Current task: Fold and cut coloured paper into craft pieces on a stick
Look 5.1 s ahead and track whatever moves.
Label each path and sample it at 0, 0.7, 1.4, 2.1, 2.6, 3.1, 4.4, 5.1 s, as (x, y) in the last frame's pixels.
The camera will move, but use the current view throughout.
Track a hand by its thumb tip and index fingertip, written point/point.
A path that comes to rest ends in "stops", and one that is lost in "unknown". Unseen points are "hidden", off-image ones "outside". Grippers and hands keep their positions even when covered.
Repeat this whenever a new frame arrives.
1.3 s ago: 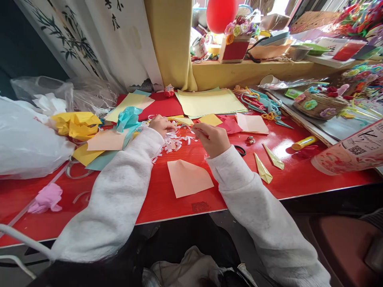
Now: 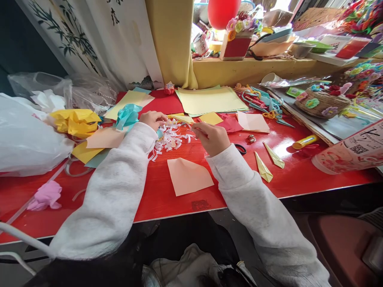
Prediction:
left hand: (166, 122)/(167, 121) (170, 122)/(171, 120) (170, 122)/(172, 115) (169, 117)/(171, 118) (170, 111)/(169, 113) (191, 114)/(192, 115) (189, 121)/(185, 107) (194, 129)/(191, 127)

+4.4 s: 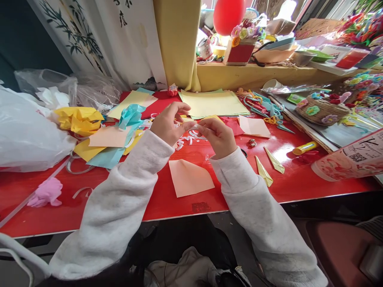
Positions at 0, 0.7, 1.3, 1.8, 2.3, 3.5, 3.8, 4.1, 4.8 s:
thin white stick: (195, 125) (195, 128) (195, 127) (195, 127) (196, 124) (191, 121) (197, 132) (197, 127) (213, 121)
left hand: (193, 123)/(190, 109) (197, 132)/(194, 129) (194, 130)/(192, 130) (195, 127)/(193, 124) (191, 124)/(193, 128) (188, 122)/(197, 118) (191, 128)/(199, 126) (201, 132)/(195, 125) (189, 163)/(189, 160)
right hand: (200, 128)/(199, 127) (200, 131)/(195, 131) (196, 133)/(192, 124) (198, 131)/(195, 131) (198, 129)/(194, 130) (189, 145)/(188, 131) (193, 137)/(196, 135) (194, 136)/(195, 137) (200, 129)/(204, 132)

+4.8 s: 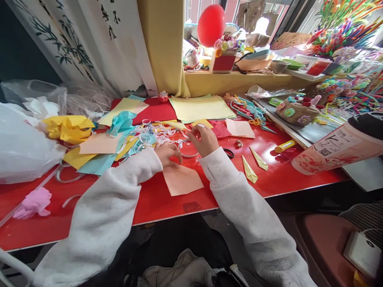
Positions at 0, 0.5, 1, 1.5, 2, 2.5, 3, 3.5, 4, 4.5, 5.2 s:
peach paper square: (182, 179) (180, 179) (176, 162) (175, 171) (177, 168) (177, 167) (176, 168) (173, 172) stops
thin white stick: (199, 125) (179, 145) (178, 145) (176, 149) (176, 155) hidden hidden hidden hidden hidden hidden
left hand: (179, 165)/(179, 163) (180, 170)/(179, 164) (176, 148)/(176, 149) (175, 150)/(175, 151) (174, 156)/(172, 156) (175, 158)/(174, 158) (175, 160)/(171, 159) (175, 159)/(171, 160) (174, 160)/(170, 159) (173, 159)/(170, 159) (172, 158)/(171, 156)
right hand: (188, 133)/(192, 135) (178, 146)/(179, 149) (182, 151)/(180, 148) (175, 158)/(179, 153) (178, 158)/(178, 158) (177, 160)/(176, 161) (177, 160)/(177, 163) (175, 158)/(175, 161) (175, 157)/(176, 158) (176, 157)/(175, 157) (175, 155)/(174, 155)

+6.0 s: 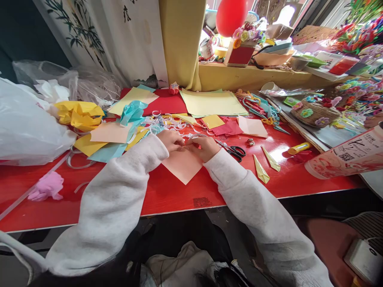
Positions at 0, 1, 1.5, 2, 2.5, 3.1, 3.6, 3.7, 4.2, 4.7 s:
left hand: (184, 149)/(182, 147) (184, 150)/(180, 147) (185, 150)/(181, 147) (185, 150)/(181, 147) (185, 150)/(181, 147) (185, 150)/(184, 148) (186, 154)/(179, 152) stops

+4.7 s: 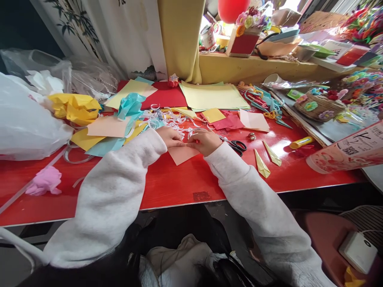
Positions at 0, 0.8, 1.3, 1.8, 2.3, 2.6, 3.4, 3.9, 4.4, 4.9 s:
peach paper square: (183, 153) (182, 149) (183, 147) (184, 145) (184, 143) (185, 143) (184, 142) (184, 141) (184, 139) (194, 130)
left hand: (186, 145)/(179, 147) (184, 142)/(182, 142) (185, 142)/(180, 144) (185, 138)/(183, 138) (184, 139)/(183, 138) (185, 139)/(184, 139) (187, 138)/(184, 139) (186, 138)/(184, 138) (184, 134)/(182, 136) (196, 128)/(192, 133)
right hand: (186, 144)/(188, 144) (186, 142)/(186, 141) (188, 140)/(186, 140) (190, 138)/(188, 139) (189, 138)/(188, 139) (190, 138)/(192, 142) (189, 138)/(188, 138) (191, 137)/(189, 136) (190, 139)/(187, 139) (194, 129)/(193, 133)

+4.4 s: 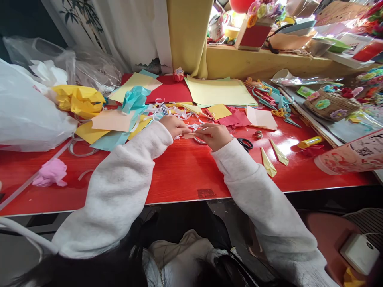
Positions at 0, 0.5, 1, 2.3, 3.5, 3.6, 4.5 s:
peach paper square: (189, 135) (201, 126) (197, 117) (194, 115) (192, 112) (192, 112) (192, 118)
left hand: (190, 130)/(187, 132) (204, 123)/(199, 129) (192, 114)/(191, 114) (194, 119)/(191, 121) stops
right hand: (196, 135)/(192, 135) (201, 124)/(199, 129) (205, 122)/(202, 123) (202, 121)/(197, 123) (203, 121)/(196, 122) (203, 121)/(196, 122) (200, 123)/(197, 125)

